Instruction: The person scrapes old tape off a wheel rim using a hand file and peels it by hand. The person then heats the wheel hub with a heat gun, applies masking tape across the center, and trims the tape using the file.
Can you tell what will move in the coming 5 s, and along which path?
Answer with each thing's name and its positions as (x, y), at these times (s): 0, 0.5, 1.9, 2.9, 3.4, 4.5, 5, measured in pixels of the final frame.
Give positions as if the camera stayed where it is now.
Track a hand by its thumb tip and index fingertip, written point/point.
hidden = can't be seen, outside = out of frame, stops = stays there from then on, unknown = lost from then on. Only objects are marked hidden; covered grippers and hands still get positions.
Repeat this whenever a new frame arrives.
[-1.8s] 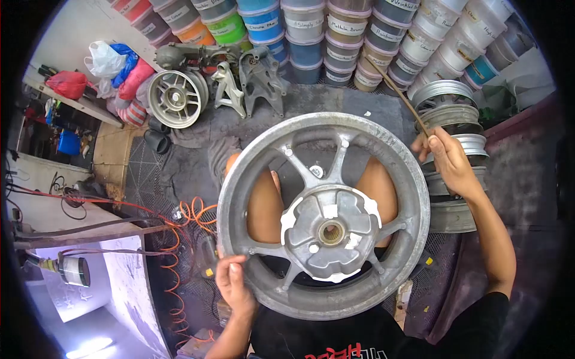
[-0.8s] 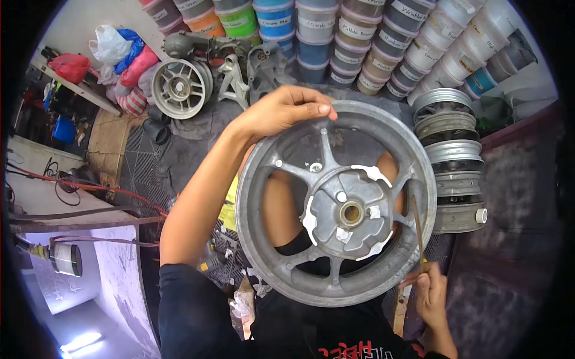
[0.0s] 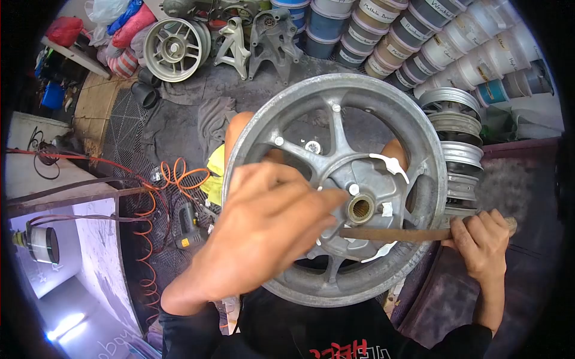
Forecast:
long rusty hand file: (422, 235) (424, 237) (459, 206) (469, 198) (417, 270) (424, 256) (427, 255)
left hand: (321, 224)/(337, 197) (339, 227)/(370, 198) (358, 286)/(381, 256) (206, 81)/(214, 116) (242, 38)/(251, 69) (266, 164)/(261, 163) (264, 170)/(249, 174)
right hand: (442, 243)/(453, 222) (437, 242)/(446, 221) (475, 212)/(487, 191) (474, 233)/(454, 243) (422, 284)/(439, 269) (433, 270)/(452, 247) (438, 264)/(454, 239)

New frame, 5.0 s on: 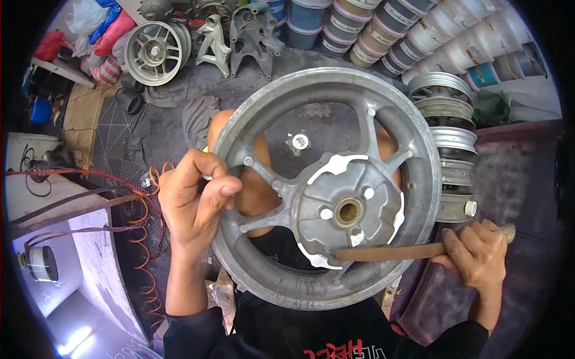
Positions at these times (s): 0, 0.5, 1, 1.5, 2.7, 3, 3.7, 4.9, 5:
long rusty hand file: (422, 251) (427, 236) (433, 234) (428, 223) (424, 199) (456, 204) (455, 215) (453, 225) (453, 224)
scrap of old white tape: (358, 239) (358, 239) (358, 239) (358, 239) (358, 239) (354, 235) (362, 237) (351, 218) (351, 220)
left hand: (233, 175)/(221, 179) (241, 172)/(226, 162) (238, 165)/(227, 156) (238, 165)/(229, 157) (267, 188)/(249, 167) (333, 258)/(349, 216) (335, 241)/(354, 215) (339, 242)/(351, 220) (341, 241)/(352, 221)
right hand: (435, 260)/(451, 233) (439, 245)/(457, 220) (448, 232)/(461, 206) (440, 226)/(454, 202) (439, 192)/(446, 171) (473, 199)/(488, 170) (463, 227)/(473, 210) (452, 236)/(460, 223) (452, 237)/(459, 224)

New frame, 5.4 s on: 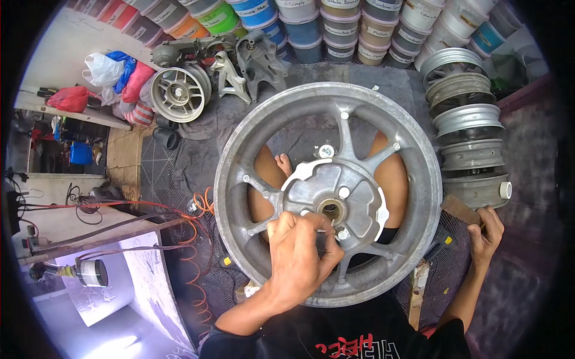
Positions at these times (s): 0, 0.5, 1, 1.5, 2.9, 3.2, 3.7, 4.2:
scrap of old white tape: (321, 231) (317, 224) (312, 216) (346, 209) hidden hidden hidden hidden
left hand: (326, 238)/(325, 221) (340, 269)/(345, 251) (329, 245)/(314, 216) (331, 217)/(329, 200) (199, 234)/(206, 243) (223, 234)/(225, 237) (164, 138)/(181, 143) (169, 139)/(186, 144)
right hand: (465, 229)/(477, 214) (465, 231)/(476, 216) (467, 232)/(477, 219) (469, 231)/(476, 218) (400, 79)/(390, 80) (341, 90)/(346, 97) unknown

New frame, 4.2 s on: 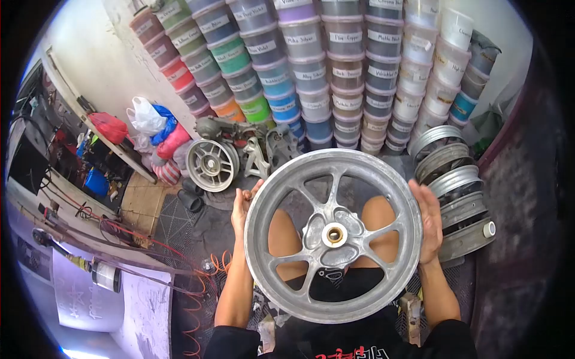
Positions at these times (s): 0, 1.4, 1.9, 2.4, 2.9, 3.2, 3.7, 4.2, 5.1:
large grey six-spoke wheel rim: (333, 236) (319, 245) (320, 238) (320, 232) (326, 248) (315, 248) (305, 240) (321, 247) (318, 236)
left hand: (235, 190)/(247, 196) (233, 266)/(237, 265) (240, 280)/(246, 287) (241, 290)/(246, 298) (244, 293)/(245, 295) (248, 299)/(247, 302) (251, 307)/(250, 308) (242, 297)/(241, 296) (253, 259)/(240, 240)
right hand: (432, 222)/(422, 187) (321, 277)/(320, 237) (307, 258)/(311, 225) (311, 262)/(307, 233) (368, 300)/(366, 297) (366, 294)/(366, 296) (362, 280)/(366, 285) (367, 296)/(368, 297) (366, 297)/(364, 295)

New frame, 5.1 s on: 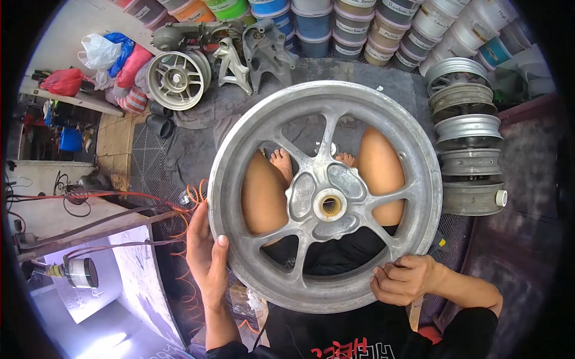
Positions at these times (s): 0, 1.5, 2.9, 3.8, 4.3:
large grey six-spoke wheel rim: (325, 197) (328, 162) (396, 67) (383, 52) (383, 52)
left hand: (223, 236)/(200, 204) (166, 232)/(170, 207) (269, 191)/(262, 185) (185, 84)/(184, 88) (161, 64)/(155, 54)
right hand: (381, 282)/(381, 281) (443, 112)/(461, 89) (427, 56)/(424, 57) (224, 32)/(227, 27) (198, 31)/(202, 21)

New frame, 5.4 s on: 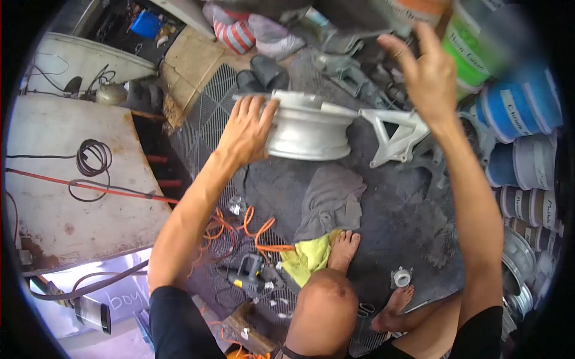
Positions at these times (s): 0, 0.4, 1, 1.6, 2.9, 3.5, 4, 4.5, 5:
small silver multi-spoke wheel rim: (301, 127) (285, 188) (269, 185) (269, 189) outside outside outside outside outside
grey scooter transmission cover: (359, 38) (344, 46) (331, 113) (336, 124) stops
left hand: (261, 147)/(275, 97) (250, 227)/(234, 177) (240, 224)/(217, 181) (242, 220)/(217, 175) unknown
right hand: (380, 41)/(404, 19) (374, 83)/(394, 77) (344, 111)/(357, 111) (371, 212)/(381, 208) unknown

